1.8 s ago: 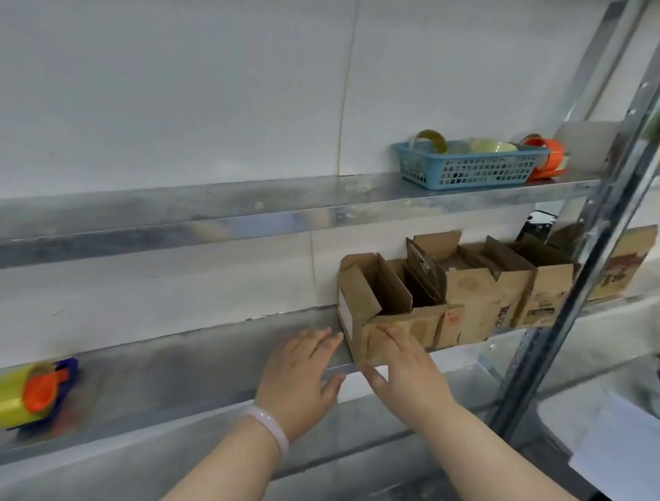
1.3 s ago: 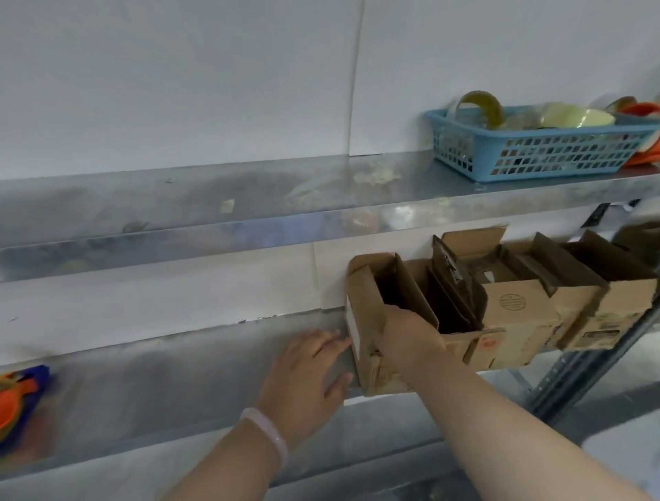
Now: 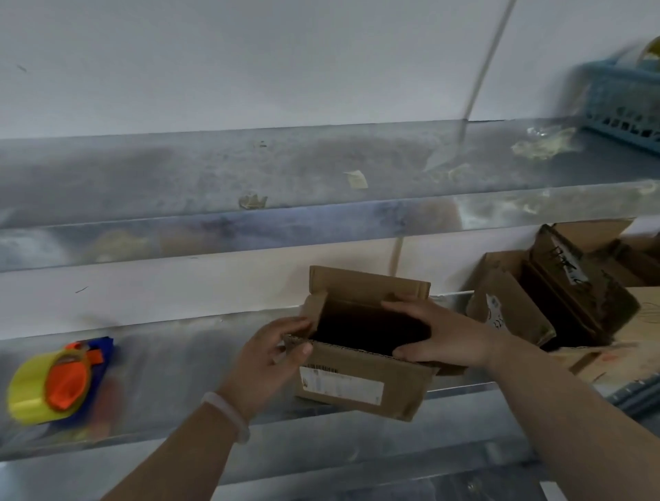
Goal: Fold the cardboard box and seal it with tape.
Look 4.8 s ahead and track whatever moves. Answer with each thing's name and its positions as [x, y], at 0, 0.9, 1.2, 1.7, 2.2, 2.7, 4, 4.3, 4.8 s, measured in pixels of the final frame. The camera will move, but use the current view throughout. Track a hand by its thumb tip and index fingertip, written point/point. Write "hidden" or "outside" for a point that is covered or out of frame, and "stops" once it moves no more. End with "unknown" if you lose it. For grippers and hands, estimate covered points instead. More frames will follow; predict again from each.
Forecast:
small cardboard box with white shipping label: [363, 349] [359, 349] [360, 350] [356, 353] [326, 348] [338, 356] stops
blue and orange tape dispenser with yellow tape roll: [62, 382] [62, 382] [62, 382] [62, 382] [62, 382] [62, 382] [299, 308] [317, 311] [342, 299]
left hand: [311, 344]/[312, 321] [300, 348]/[312, 342] [308, 334]/[314, 332] [312, 342]/[314, 287] [292, 336]/[298, 317] [169, 328]/[160, 307] [269, 320]/[295, 305] [288, 323]/[313, 305] [314, 318]/[337, 308]
right hand: [390, 352]/[377, 302] [425, 361]/[414, 340] [414, 358]/[412, 339] [404, 354]/[398, 316] [361, 336]/[360, 302] [325, 342]/[344, 328] [342, 332]/[329, 313] [366, 287]/[354, 273] [369, 278]/[336, 284]

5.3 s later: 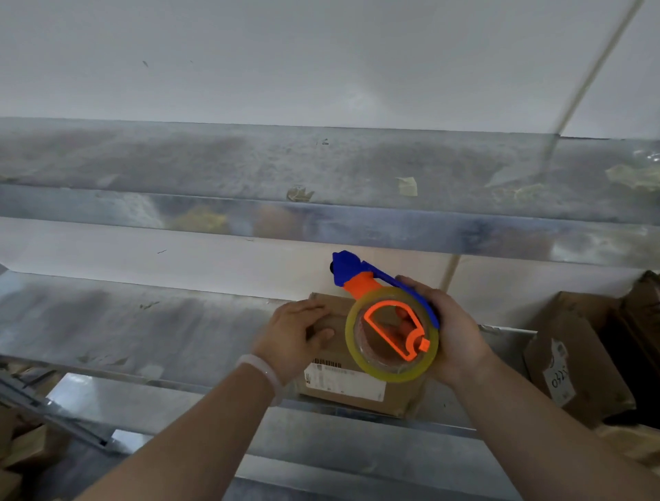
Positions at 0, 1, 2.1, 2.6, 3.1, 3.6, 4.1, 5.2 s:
blue and orange tape dispenser with yellow tape roll: [388, 320] [368, 301] [370, 303] [398, 306] [372, 311] [371, 312] [373, 311] [461, 337]
left hand: [329, 327]/[327, 302] [308, 280]/[320, 289] [318, 305]/[325, 304] [305, 300]/[307, 301] [295, 310]/[301, 315] [295, 296]/[303, 299] [313, 303]/[312, 292] [300, 303]/[301, 292]
right hand: [412, 286]/[388, 281] [374, 278]/[364, 270] [373, 282]/[361, 273] [398, 288]/[387, 280] [361, 289]/[353, 284] [359, 288]/[353, 283] [356, 304]/[350, 290] [465, 328]/[448, 314]

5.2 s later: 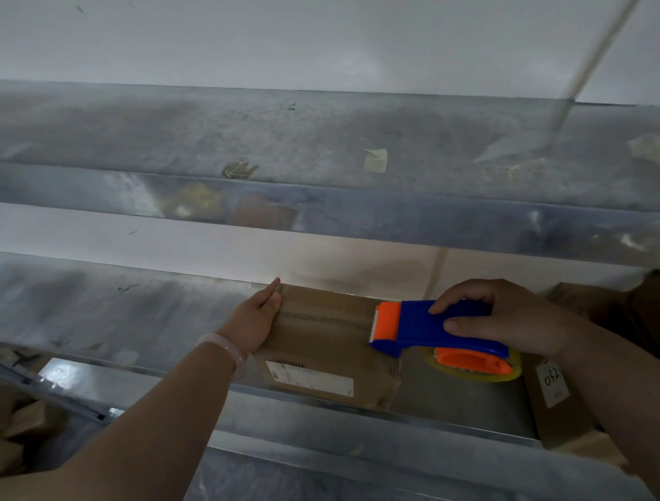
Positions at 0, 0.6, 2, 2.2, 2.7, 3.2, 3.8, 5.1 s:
small cardboard box with white shipping label: [328, 346] [328, 346] [328, 346] [328, 346] [328, 346] [328, 346] [328, 346] [309, 342]
blue and orange tape dispenser with yellow tape roll: [443, 336] [428, 334] [472, 339] [456, 340] [443, 355] stops
left hand: [277, 290]/[281, 278] [341, 338]/[347, 298] [342, 329]/[350, 296] [340, 332]/[349, 298] [341, 329]/[351, 296] [338, 330]/[350, 296] [337, 329]/[345, 305] [277, 295]/[280, 271]
right hand: [448, 326]/[431, 309] [429, 322]/[415, 307] [466, 367]/[451, 316] [451, 385]/[434, 338] [416, 350]/[408, 339] [393, 327]/[386, 346] [375, 323]/[370, 302] [380, 322]/[394, 297]

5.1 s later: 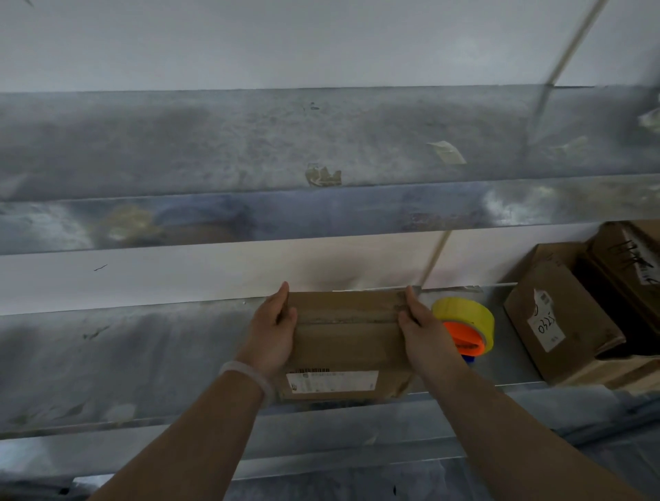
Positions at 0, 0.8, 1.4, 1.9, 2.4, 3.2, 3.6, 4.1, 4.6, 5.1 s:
small cardboard box with white shipping label: [345, 344] [320, 341] [336, 328] stops
blue and orange tape dispenser with yellow tape roll: [460, 329] [460, 329] [443, 331] [450, 334] [481, 319] [491, 350] [469, 354] [447, 361] [458, 352] [447, 356]
left hand: [294, 304]/[289, 279] [328, 391]/[296, 329] [462, 358]/[459, 330] [454, 336]/[462, 338] [447, 335]/[465, 329] [410, 307]/[421, 327] [378, 314]/[396, 337] [340, 339]/[356, 353] [259, 368]/[271, 375] [266, 365]/[277, 378]
right hand: [404, 309]/[408, 283] [338, 344]/[350, 307] [458, 329]/[459, 310] [465, 352]/[459, 322] [518, 305]/[469, 307] [513, 343]/[498, 327] [493, 355]/[478, 336] [477, 369]/[452, 347] [477, 361]/[453, 339] [458, 367]/[437, 347]

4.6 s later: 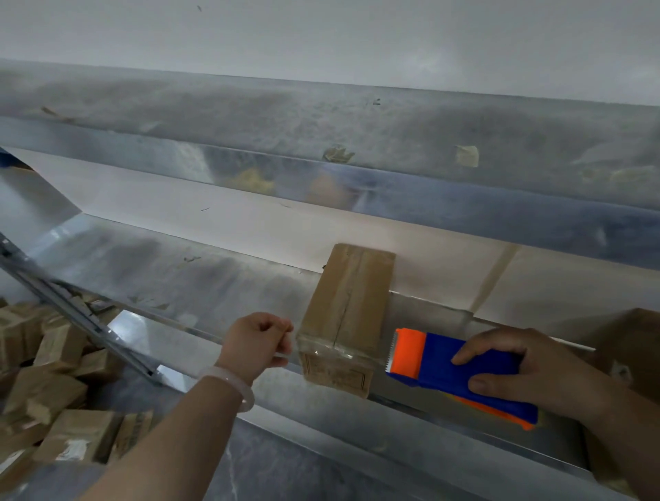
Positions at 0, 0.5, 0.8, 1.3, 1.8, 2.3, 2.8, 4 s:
blue and orange tape dispenser with yellow tape roll: [459, 374] [447, 374] [451, 376] [497, 390] [485, 367] [477, 358] [451, 362] [451, 362]
left hand: [283, 322]/[289, 331] [289, 323]/[295, 337] [368, 358]/[373, 338] [365, 355]/[369, 341] [367, 357]/[370, 340] [368, 355]/[366, 334] [357, 352]/[367, 337] [321, 320]/[312, 283]
right hand: [472, 387]/[457, 359] [452, 387]/[439, 361] [459, 391]/[444, 364] [497, 405]/[477, 373] [479, 369]/[473, 345] [476, 421]/[460, 366] [399, 344]/[395, 336] [357, 337]/[386, 316]

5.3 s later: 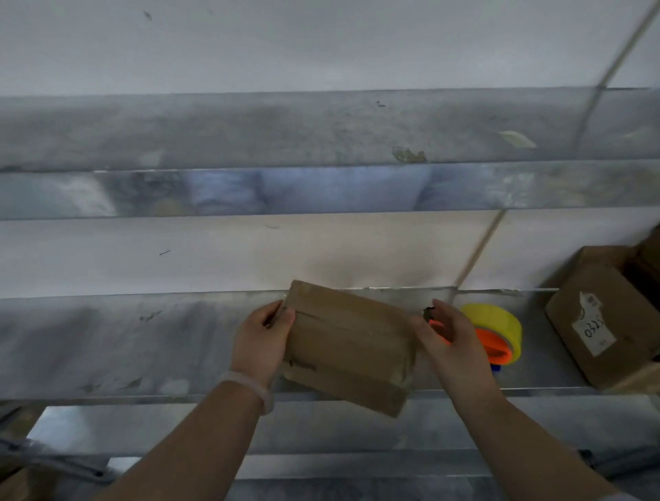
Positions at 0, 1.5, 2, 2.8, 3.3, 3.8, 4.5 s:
small cardboard box with white shipping label: [346, 346] [386, 309] stops
blue and orange tape dispenser with yellow tape roll: [483, 335] [470, 334] [478, 332] [529, 317] [544, 334] [526, 345] [529, 348]
left hand: [290, 304]/[291, 298] [371, 355]/[342, 313] [496, 333]/[491, 331] [516, 310]/[521, 313] [442, 289]/[460, 299] [450, 312]/[454, 318] [437, 315]/[457, 327]
right hand: [410, 318]/[427, 299] [485, 317]/[480, 297] [495, 326]/[491, 316] [561, 303]/[509, 309] [559, 317]/[544, 285] [557, 353]/[526, 315] [553, 355]/[533, 312]

